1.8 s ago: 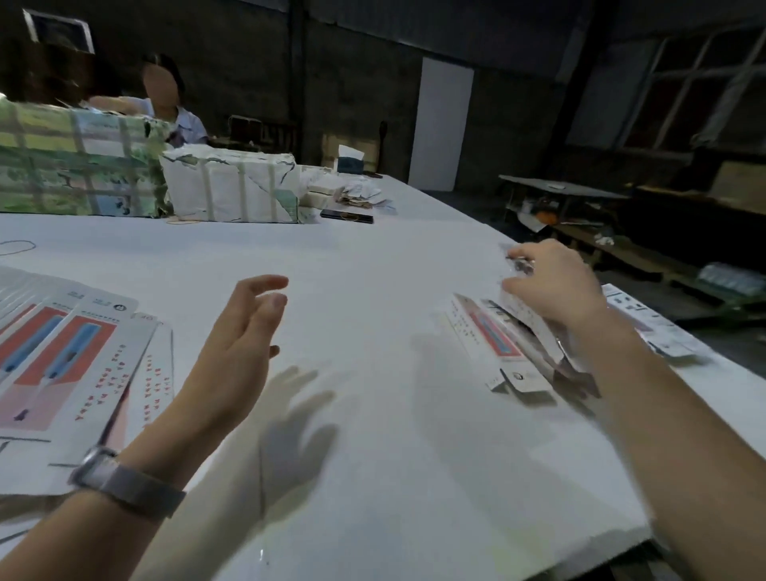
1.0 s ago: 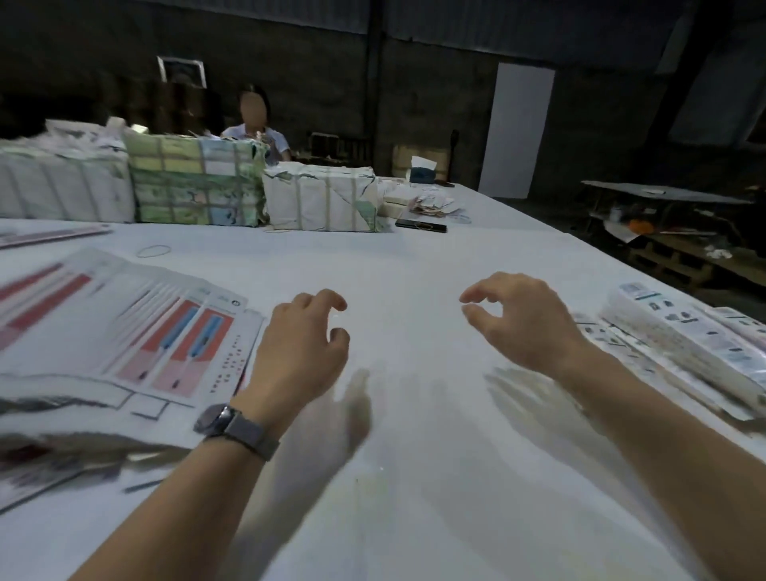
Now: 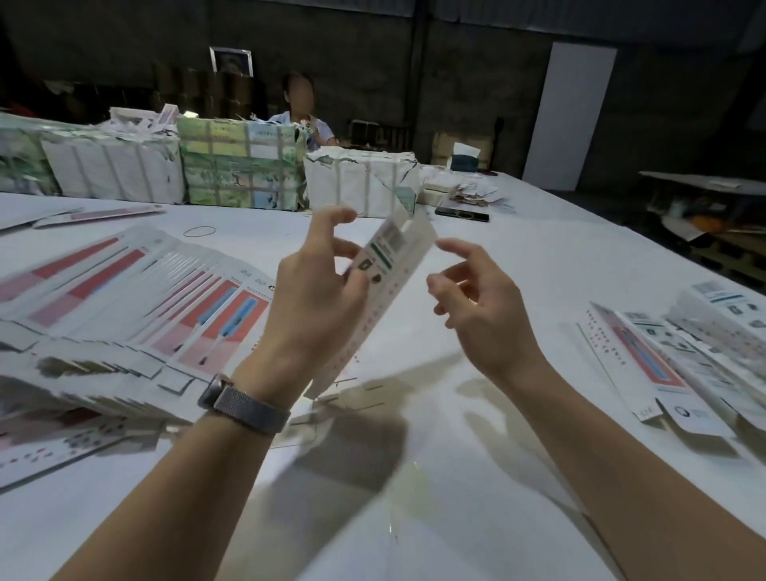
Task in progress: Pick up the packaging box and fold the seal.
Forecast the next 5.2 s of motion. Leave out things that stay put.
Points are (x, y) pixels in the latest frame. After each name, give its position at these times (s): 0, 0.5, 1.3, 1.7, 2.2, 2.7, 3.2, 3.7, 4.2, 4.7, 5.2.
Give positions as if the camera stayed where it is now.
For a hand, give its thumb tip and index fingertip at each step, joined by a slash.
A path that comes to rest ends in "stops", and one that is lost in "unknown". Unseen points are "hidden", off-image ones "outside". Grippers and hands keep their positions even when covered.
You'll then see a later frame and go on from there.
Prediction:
white toothbrush packaging box: (371, 300) (402, 339) (403, 373) (425, 393) (428, 370) (417, 377) (416, 377) (432, 395) (438, 403) (442, 407) (435, 411)
left hand: (359, 260)/(356, 208) (399, 285)/(425, 248) (408, 271)/(459, 301) (440, 306)/(457, 318) (403, 270)/(396, 228) (394, 276)/(405, 248) (402, 279)/(411, 251) (421, 283)/(422, 258) (432, 290)/(442, 269) (435, 290)/(444, 264) (424, 272)/(446, 285)
right hand: (431, 271)/(430, 241) (433, 276)/(445, 223) (438, 279)/(441, 249) (467, 264)/(500, 259) (444, 274)/(445, 240) (437, 277)/(443, 232) (446, 280)/(428, 262) (457, 276)/(472, 248) (465, 258)/(460, 280) (457, 273)/(451, 274) (446, 280)/(435, 279)

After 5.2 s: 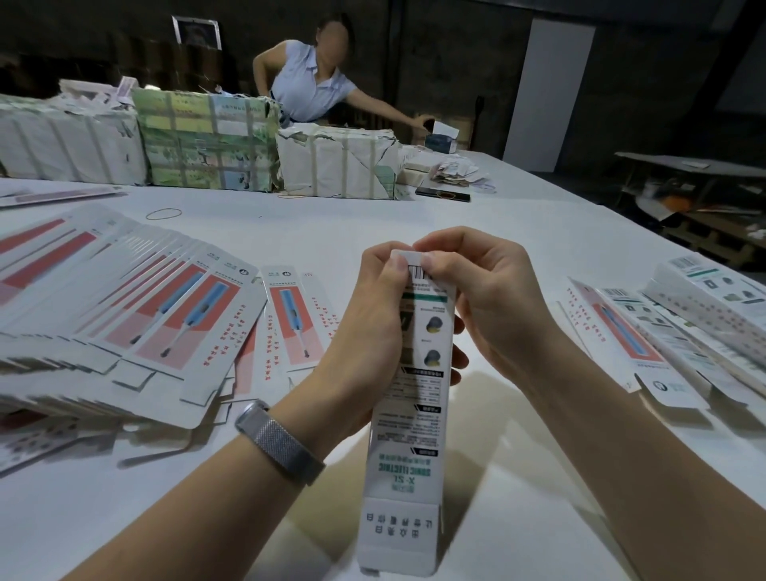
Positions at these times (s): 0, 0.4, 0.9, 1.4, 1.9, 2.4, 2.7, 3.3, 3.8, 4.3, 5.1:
white toothbrush packaging box: (413, 398) (416, 397) (414, 399) (418, 405) (402, 394) (413, 385) (475, 373) outside (750, 289) stops
white toothbrush packaging box: (293, 323) (293, 323) (293, 323) (293, 323) (293, 323) (293, 323) (293, 323) (293, 323) (293, 323) (291, 316) (324, 319)
left hand: (401, 250)/(425, 263) (425, 256)/(430, 233) (436, 268)/(431, 236) (448, 278)/(438, 228) (419, 256)/(414, 238) (391, 238)/(396, 232) (399, 239)/(406, 218) (411, 276)/(411, 266) (356, 321)/(344, 292) (361, 335)/(336, 301) (345, 336)/(378, 286)
right hand: (425, 257)/(413, 257) (437, 245)/(426, 253) (442, 238)/(425, 249) (441, 246)/(444, 268) (448, 222)/(410, 249) (477, 204)/(413, 209) (391, 297)/(418, 208) (725, 320)/(735, 324) (550, 285)/(533, 280) (395, 313)/(378, 315) (425, 293)/(409, 292)

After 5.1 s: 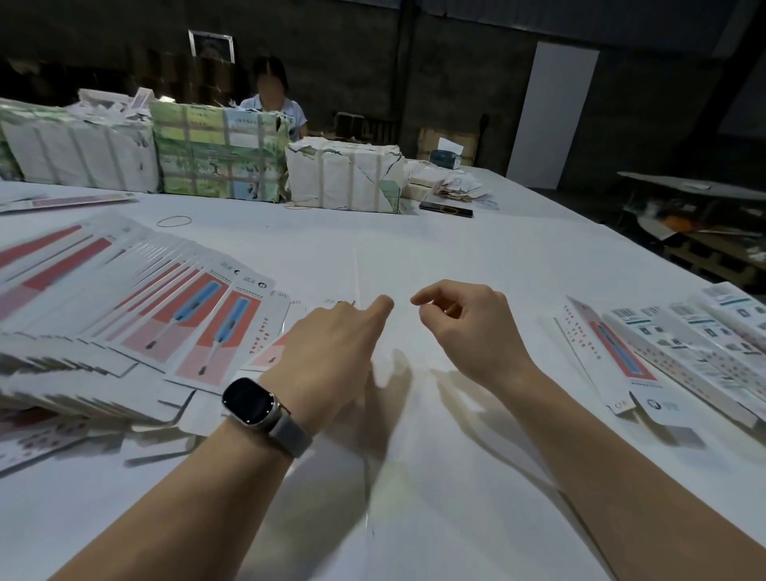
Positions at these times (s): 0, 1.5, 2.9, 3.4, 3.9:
white toothbrush packaging box: (329, 329) (427, 351) (407, 385) stops
left hand: (347, 345)/(381, 299) (363, 241)/(428, 245) (414, 271)/(459, 303) (405, 259)/(408, 220) (396, 260)/(417, 248)
right hand: (426, 307)/(410, 305) (422, 281)/(410, 251) (458, 259)/(465, 275) (450, 258)/(461, 217) (442, 261)/(423, 235)

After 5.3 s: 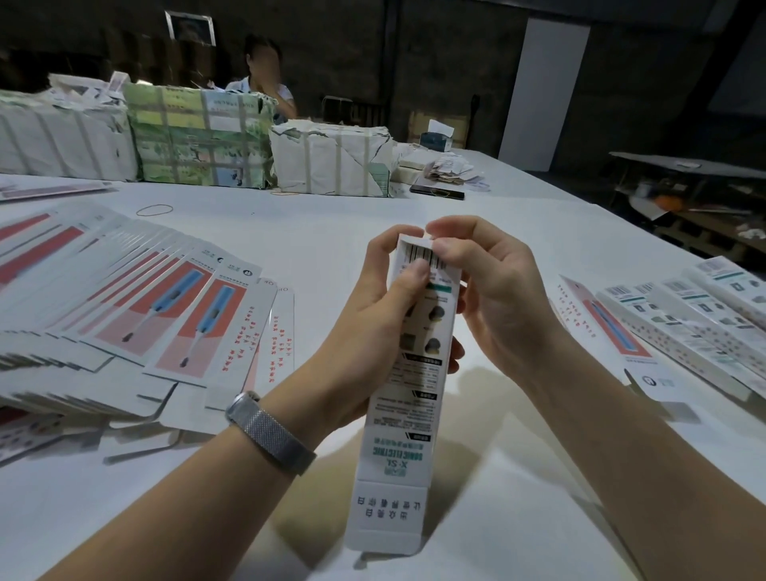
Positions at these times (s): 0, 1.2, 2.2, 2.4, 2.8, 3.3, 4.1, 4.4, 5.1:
white toothbrush packaging box: (409, 386) (417, 386) (395, 375) (393, 374) (395, 374) (443, 338) (721, 368) (683, 342) (683, 342)
white toothbrush packaging box: (211, 326) (211, 326) (211, 326) (211, 326) (211, 326) (211, 326) (211, 326) (211, 326) (249, 319)
left hand: (425, 262)/(435, 239) (440, 264)/(434, 201) (414, 252)/(427, 223) (414, 253)/(427, 221) (404, 244)/(416, 225) (416, 257)/(408, 176) (391, 314)/(431, 293) (377, 317)/(390, 297) (301, 321)/(300, 301)
right hand: (438, 243)/(426, 242) (455, 232)/(439, 237) (450, 215)/(413, 225) (454, 218)/(414, 225) (443, 226)/(409, 227) (413, 257)/(408, 203) (640, 321)/(651, 307) (564, 280)/(563, 286) (382, 310)/(377, 320)

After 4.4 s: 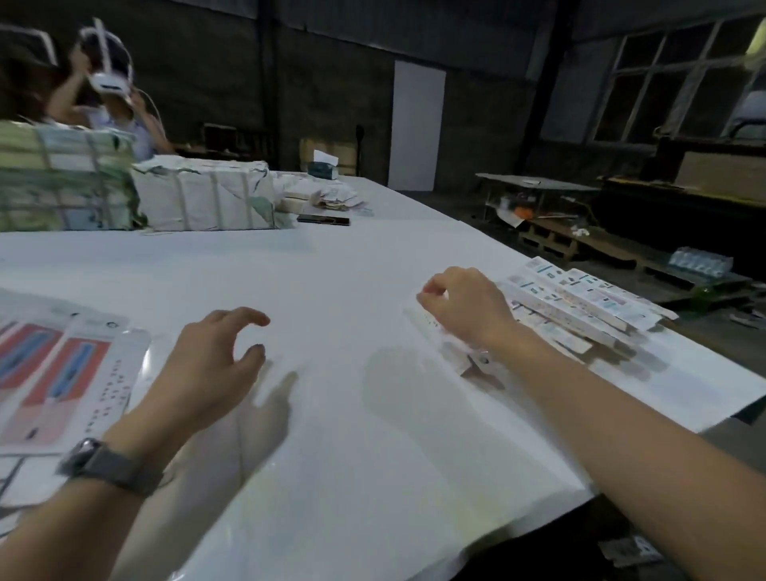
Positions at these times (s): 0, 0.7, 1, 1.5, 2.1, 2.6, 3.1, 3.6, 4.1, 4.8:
white toothbrush packaging box: (62, 389) (104, 373) (140, 379) (218, 363) (222, 392) (226, 405) (244, 403) (229, 386) (227, 387) (224, 392)
left hand: (258, 347)/(270, 325) (180, 364)/(178, 344) (203, 351)/(213, 314) (234, 320)/(224, 237) (233, 272)/(301, 288) (261, 283)/(322, 319) (270, 286)/(261, 255) (227, 268)/(241, 246) (235, 272)/(238, 242) (241, 274)/(263, 271)
right hand: (419, 290)/(422, 295) (262, 339)/(256, 350) (270, 331)/(261, 340) (281, 281)/(294, 239) (263, 309)/(273, 240) (282, 282)/(295, 270) (297, 273)/(315, 253) (288, 276)/(269, 255) (287, 278)/(271, 253) (293, 285)/(277, 279)

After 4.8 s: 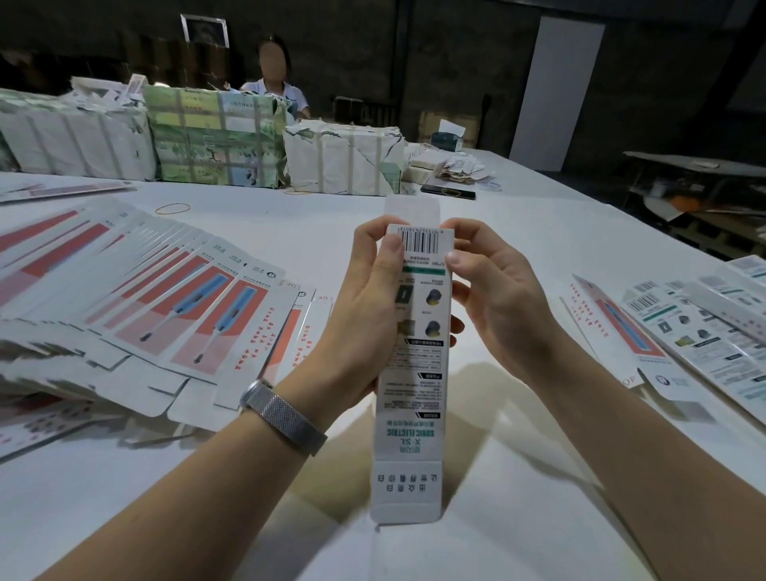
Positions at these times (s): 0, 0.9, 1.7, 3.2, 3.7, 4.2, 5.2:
white toothbrush packaging box: (414, 363) (433, 378) (436, 383) (447, 363) (588, 278) outside (660, 306)
left hand: (399, 232)/(419, 233) (445, 257)/(447, 241) (442, 251)/(456, 224) (409, 229)/(427, 211) (409, 222)/(402, 167) (385, 256)/(416, 253) (323, 324)/(330, 309)
right hand: (447, 252)/(430, 243) (461, 230)/(457, 247) (469, 233)/(456, 240) (471, 221)/(436, 201) (521, 251)/(518, 195) (724, 318)/(718, 302) (404, 301)/(393, 297)

